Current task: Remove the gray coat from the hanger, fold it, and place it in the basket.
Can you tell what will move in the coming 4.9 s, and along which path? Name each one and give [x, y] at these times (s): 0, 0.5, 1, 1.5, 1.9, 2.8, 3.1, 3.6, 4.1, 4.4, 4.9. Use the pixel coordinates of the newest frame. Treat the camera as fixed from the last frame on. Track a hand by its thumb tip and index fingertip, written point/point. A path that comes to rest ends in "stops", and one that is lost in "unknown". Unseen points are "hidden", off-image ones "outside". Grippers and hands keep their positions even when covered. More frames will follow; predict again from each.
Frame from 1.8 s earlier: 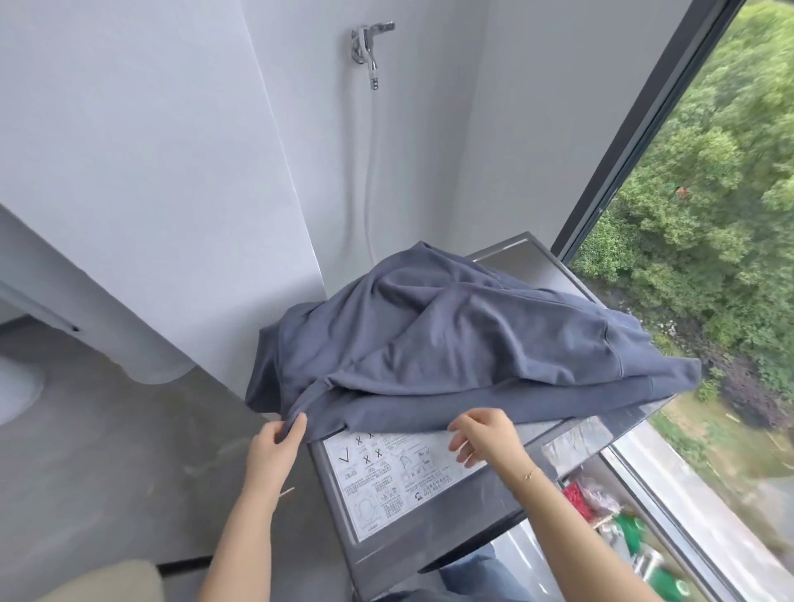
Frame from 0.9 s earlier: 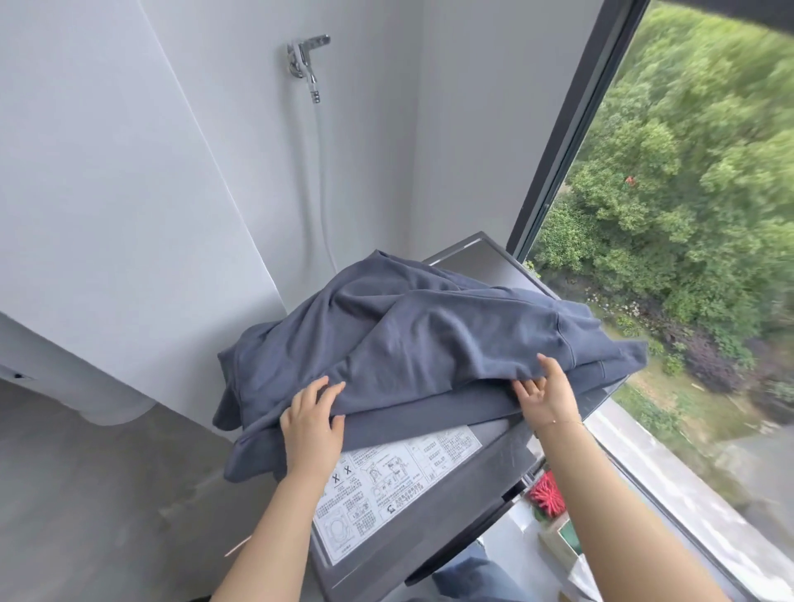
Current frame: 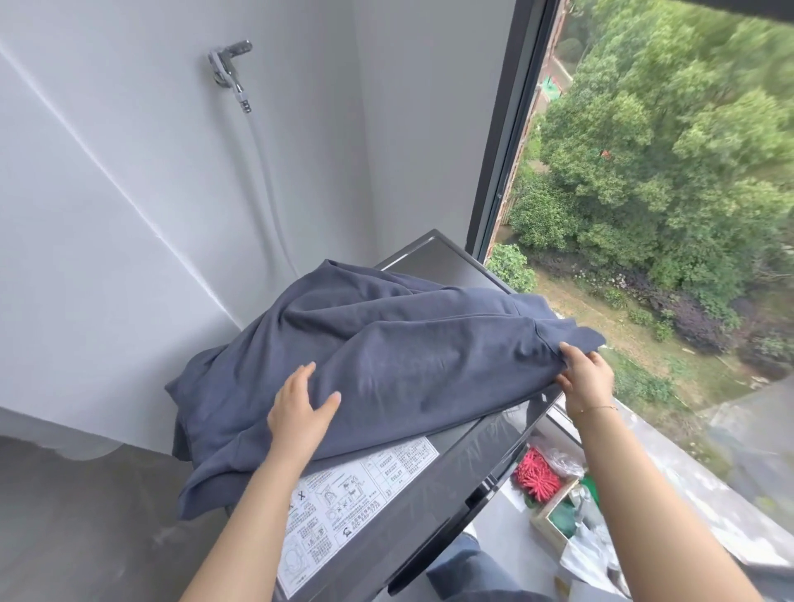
gray zip-up hooded coat: [372, 372] [383, 364] [387, 361] [383, 362] [377, 361] [332, 374] [334, 340] [361, 372] [376, 377] [374, 390] [374, 390]
left hand: [334, 394]/[312, 364] [353, 359]/[350, 360] [328, 344]/[328, 342] [374, 431]/[372, 377] [396, 436]/[392, 387] [324, 410]/[327, 387] [327, 422]/[326, 378] [289, 472]/[341, 422] [294, 482]/[362, 450] [334, 430]/[347, 406] [312, 353]/[324, 342]
right hand: [560, 345]/[573, 346] [575, 335]/[587, 341] [568, 280]/[571, 284] [563, 335]/[561, 365] [525, 313]/[536, 335] [338, 283]/[338, 281] [396, 143]/[394, 153] [548, 358]/[545, 358] [564, 390]/[585, 401] [560, 385]/[622, 389] [494, 335]/[482, 318]

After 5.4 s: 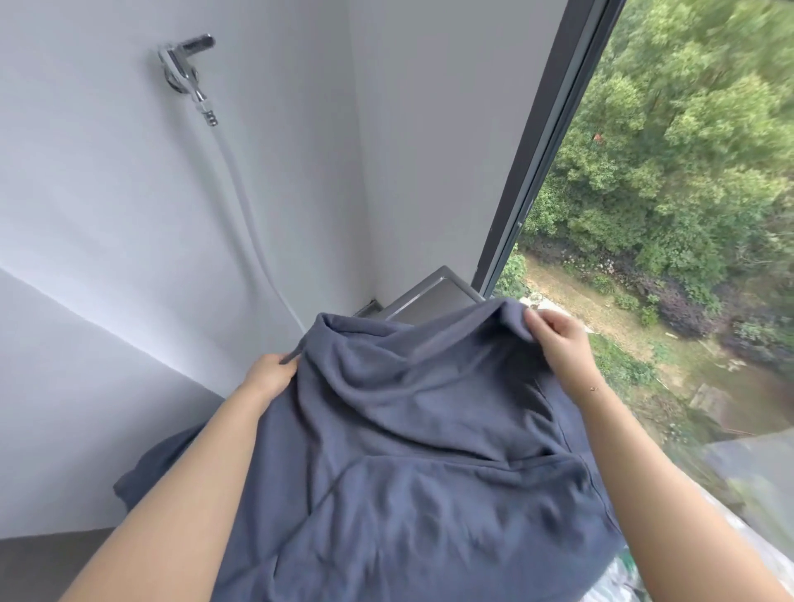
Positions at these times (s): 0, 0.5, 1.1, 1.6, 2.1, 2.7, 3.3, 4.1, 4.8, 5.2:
gray zip-up hooded coat: [397, 459] [388, 444] [385, 442] [386, 494] [385, 495] [378, 484] [361, 466] [384, 506] [362, 536] [349, 553]
left hand: [308, 350]/[303, 367] [281, 331]/[279, 342] [276, 320]/[278, 314] [267, 475]/[274, 465] [238, 468]/[262, 448] [256, 420]/[251, 405] [235, 406]/[222, 435] [181, 517]/[227, 526] [205, 478]/[235, 464] [115, 466]/[136, 470]
right hand: [523, 313]/[524, 332] [503, 302]/[514, 300] [563, 296]/[555, 290] [597, 428]/[588, 423] [538, 416]/[521, 409] [450, 343]/[449, 355] [469, 297]/[478, 296] [505, 361]/[449, 342] unknown

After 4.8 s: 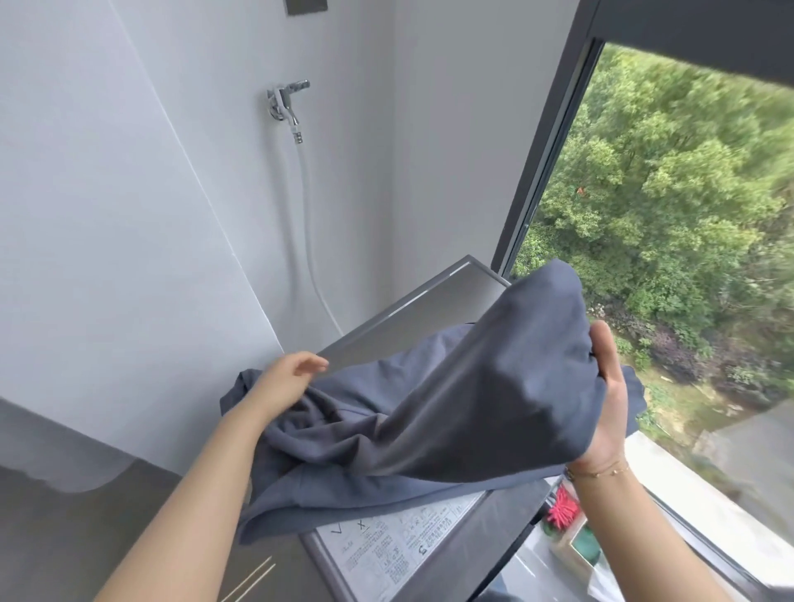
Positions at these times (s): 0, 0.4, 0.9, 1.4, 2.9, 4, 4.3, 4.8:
left hand: [303, 383]/[327, 371] [228, 379]/[241, 386] [328, 392]/[340, 397] [317, 406]/[305, 410] [264, 382]/[258, 392] [293, 395]/[265, 382] [369, 360]/[354, 330] [584, 367]/[559, 331]

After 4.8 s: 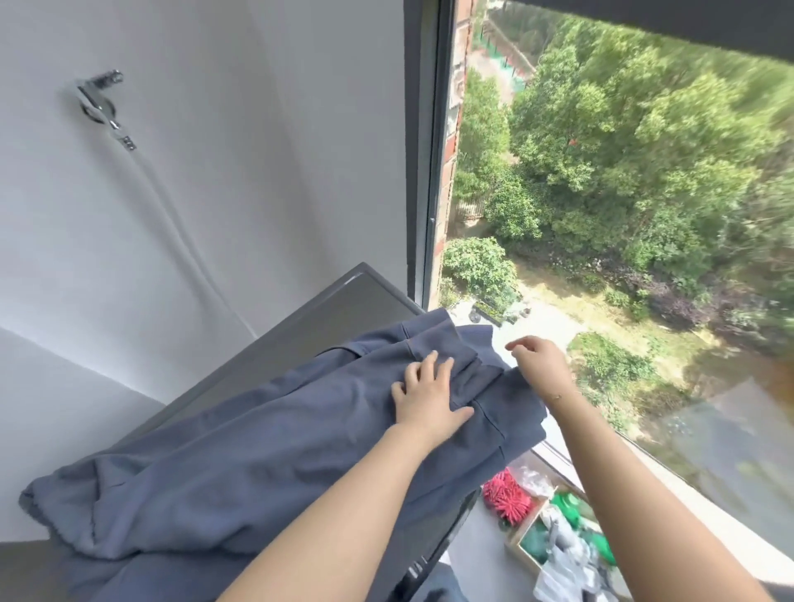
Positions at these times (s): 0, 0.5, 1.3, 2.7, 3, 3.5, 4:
gray zip-up hooded coat: [304, 459] [320, 441] [315, 452] [341, 459] [316, 465] [230, 502] [258, 492]
left hand: [469, 404]/[448, 357] [416, 301]/[424, 308] [409, 369]/[394, 337] [316, 395]/[310, 370] [270, 404]/[281, 384] [35, 588]/[51, 569] [87, 563]/[100, 562]
right hand: [520, 351]/[505, 348] [483, 352]/[471, 349] [453, 333]/[470, 338] [368, 384]/[368, 359] [368, 385]/[377, 361] [85, 548]/[111, 508] [114, 558]/[126, 509]

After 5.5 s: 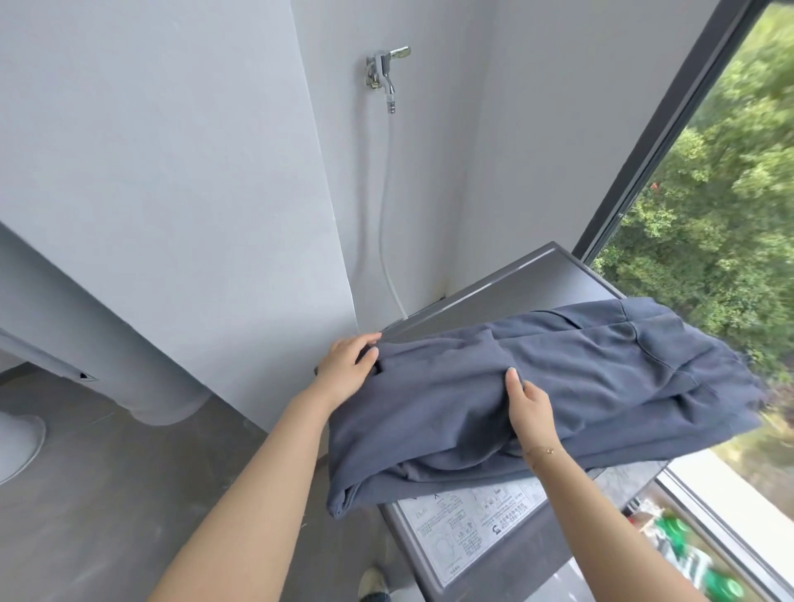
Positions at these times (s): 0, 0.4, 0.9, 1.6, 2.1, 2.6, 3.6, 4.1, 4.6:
gray zip-up hooded coat: [527, 391] [529, 388] [525, 387] [504, 390] [511, 396] [530, 392] [470, 417] [448, 415] [435, 421]
left hand: [372, 348]/[378, 335] [333, 336]/[319, 369] [339, 339]/[327, 368] [458, 389]/[433, 347] [557, 393]/[523, 352] [575, 404]/[527, 352] [379, 369]/[407, 384] [400, 378]/[386, 356] [371, 408]/[357, 410]
right hand: [506, 367]/[511, 401] [500, 370]/[494, 393] [518, 374]/[517, 379] [547, 397]/[550, 387] [674, 414]/[676, 419] [695, 321]/[666, 337] [468, 481]/[429, 439] [486, 372]/[473, 344] [443, 396]/[437, 366]

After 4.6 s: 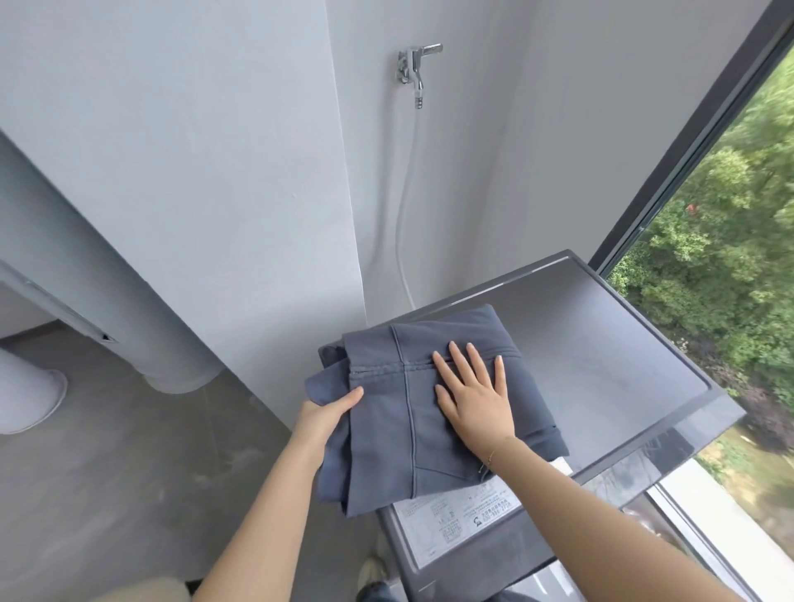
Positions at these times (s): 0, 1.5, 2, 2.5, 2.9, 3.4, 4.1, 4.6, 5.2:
gray zip-up hooded coat: [428, 410] [449, 405] [446, 406] [451, 424] [464, 419] [465, 417] [447, 415] [444, 413] [449, 419]
left hand: [367, 390]/[354, 391] [370, 414]/[365, 425] [340, 410]/[397, 361] [370, 410]/[405, 414] [386, 357]/[419, 376] [404, 372]/[405, 379] [391, 366]/[383, 402] [407, 365]/[367, 364] [405, 370]/[380, 394]
right hand: [439, 386]/[437, 357] [497, 504]/[493, 507] [535, 507]/[494, 426] [507, 479]/[498, 458] [531, 413]/[525, 432] [526, 388]/[525, 410] [499, 389]/[503, 364] [472, 379]/[475, 362] [536, 406]/[528, 450]

